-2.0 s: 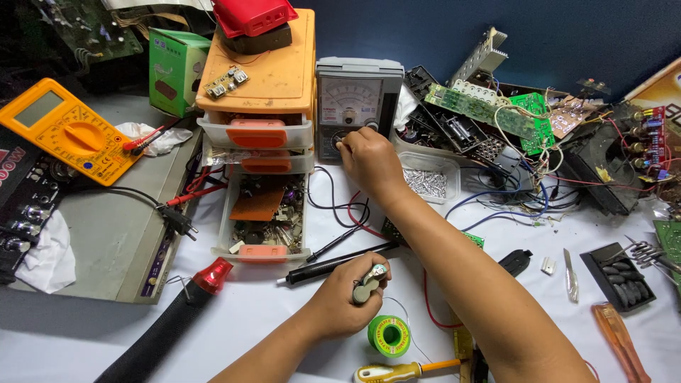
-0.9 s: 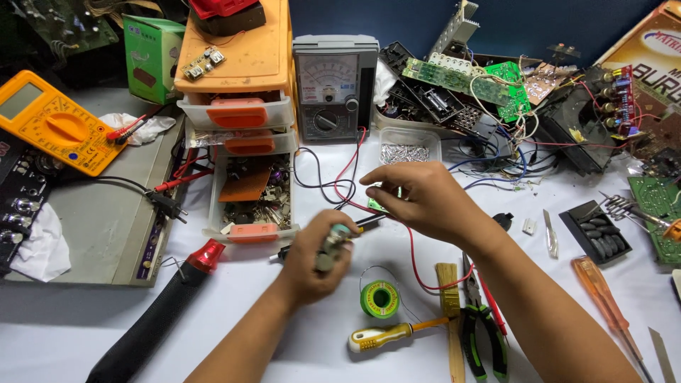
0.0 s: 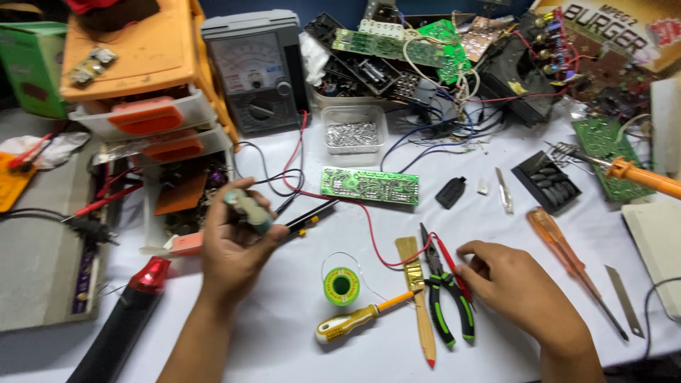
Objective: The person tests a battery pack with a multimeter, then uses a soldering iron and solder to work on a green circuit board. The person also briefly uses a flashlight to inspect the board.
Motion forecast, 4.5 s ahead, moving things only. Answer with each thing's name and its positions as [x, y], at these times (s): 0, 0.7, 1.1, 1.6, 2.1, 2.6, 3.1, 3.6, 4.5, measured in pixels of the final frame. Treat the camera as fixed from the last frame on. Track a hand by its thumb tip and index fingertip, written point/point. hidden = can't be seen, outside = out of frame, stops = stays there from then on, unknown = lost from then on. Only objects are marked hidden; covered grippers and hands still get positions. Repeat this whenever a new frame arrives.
dark green battery pack: [249, 212] [286, 229] [298, 235] [314, 250] [322, 258] [322, 262] [320, 262] [316, 260] [236, 186]
red multimeter test probe: [451, 266] [451, 266] [469, 229] [384, 196] [310, 207] [294, 214] [287, 214] [291, 214] [180, 101]
black multimeter test probe: [283, 207] [283, 207] [283, 207] [283, 207] [283, 207] [283, 207] [283, 207] [283, 207] [269, 221]
left hand: [283, 229]/[253, 184] [320, 246]/[286, 215] [329, 259]/[291, 226] [342, 270]/[315, 236] [311, 256]/[323, 241] [314, 242]/[322, 239] [312, 241]/[319, 238] [310, 239]/[320, 225] [223, 147]/[230, 149]
right hand: [460, 271]/[458, 259] [457, 268]/[447, 241] [476, 221]/[463, 214] [402, 203]/[411, 175] [341, 225]/[345, 193] [328, 238]/[325, 205] [323, 237]/[322, 203] [315, 236]/[313, 206] [280, 220]/[278, 217]

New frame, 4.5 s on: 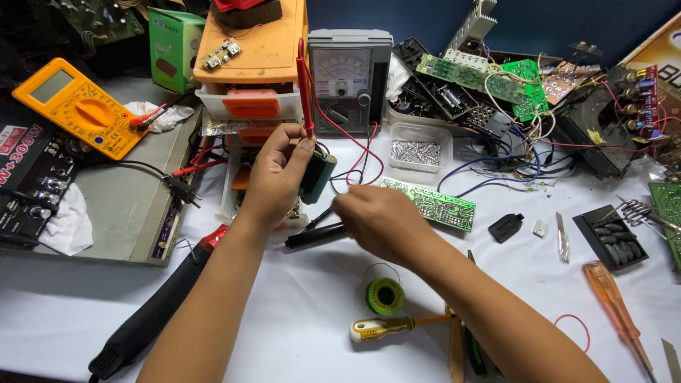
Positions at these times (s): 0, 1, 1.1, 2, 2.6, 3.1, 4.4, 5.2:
dark green battery pack: [316, 177] [360, 215] [359, 215] [359, 225] stops
red multimeter test probe: [305, 96] [355, 138] [355, 142] [350, 152] [354, 154] [354, 155] [355, 161] [354, 161]
black multimeter test probe: [323, 216] [417, 171] [416, 166] [409, 209] stops
left hand: [314, 140]/[318, 143] [358, 181]/[361, 180] [357, 181]/[359, 182] [356, 192]/[361, 193] [357, 192]/[361, 194] [356, 192]/[361, 194] [359, 196]/[364, 196] [359, 196]/[365, 197]
right hand: [343, 216]/[343, 212] [446, 174]/[402, 159] [452, 187]/[404, 153] [379, 214]/[365, 202] [378, 213]/[365, 205] [375, 215]/[364, 203] [379, 220]/[374, 209] [380, 217]/[373, 210]

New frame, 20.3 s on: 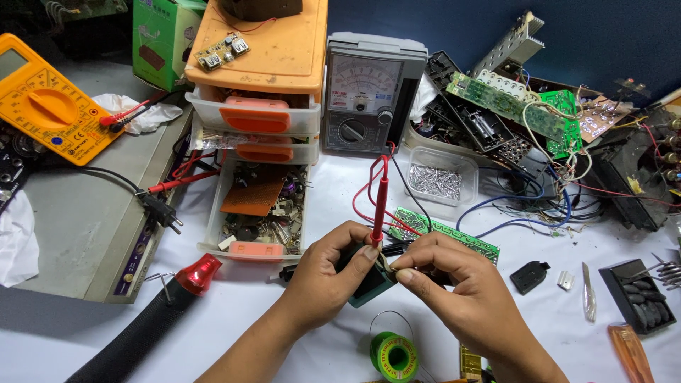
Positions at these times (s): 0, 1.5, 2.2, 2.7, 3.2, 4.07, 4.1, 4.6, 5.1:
dark green battery pack: [369, 283] [368, 282] [375, 295] [370, 285] [351, 250] [355, 251] [354, 250] [359, 260] [357, 261]
red multimeter test probe: [380, 209] [379, 207] [392, 217] [473, 184] [555, 212] outside outside hidden hidden
black multimeter test probe: [435, 276] [434, 276] [464, 275] [512, 248] [641, 280] [624, 40] [624, 27] outside hidden
left hand: [374, 249]/[377, 252] [373, 248]/[378, 251] [391, 261]/[397, 264] [370, 249]/[382, 245] [344, 228]/[352, 195] [356, 248]/[347, 232] [355, 248]/[347, 233] [364, 257]/[363, 242] [362, 257]/[361, 245]
right hand: [400, 274]/[394, 274] [398, 274]/[393, 273] [417, 265]/[414, 238] [462, 221]/[455, 208] [575, 255]/[560, 242] [545, 31]/[533, 37] [546, 19]/[532, 28] outside/[446, 3] outside

